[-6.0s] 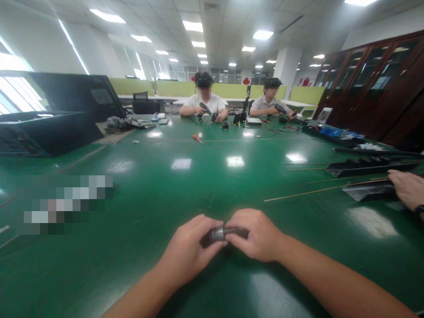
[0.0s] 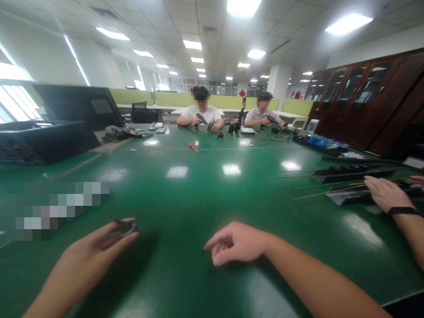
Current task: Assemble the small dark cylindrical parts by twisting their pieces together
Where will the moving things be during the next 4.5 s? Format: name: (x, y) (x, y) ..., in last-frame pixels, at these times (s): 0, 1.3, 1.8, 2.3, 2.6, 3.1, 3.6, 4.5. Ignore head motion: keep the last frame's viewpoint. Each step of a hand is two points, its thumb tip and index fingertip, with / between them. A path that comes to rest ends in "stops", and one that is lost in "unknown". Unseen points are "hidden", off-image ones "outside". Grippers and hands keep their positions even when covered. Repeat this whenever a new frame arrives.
small dark cylindrical part with metal band and shaft: (123, 230) (211, 233) stops
left hand: (136, 232)/(132, 224) (210, 241)/(213, 228) (209, 241)/(213, 229) (208, 241)/(211, 227) (208, 241)/(211, 228) (208, 240)/(211, 228) (207, 240)/(210, 227) (206, 238)/(209, 225)
right hand: (214, 270)/(202, 253) (220, 237)/(214, 232) (218, 239)/(214, 237) (218, 237)/(216, 236) (219, 237)/(216, 236) (218, 238)/(216, 236) (218, 236)/(217, 234) (219, 234)/(218, 233)

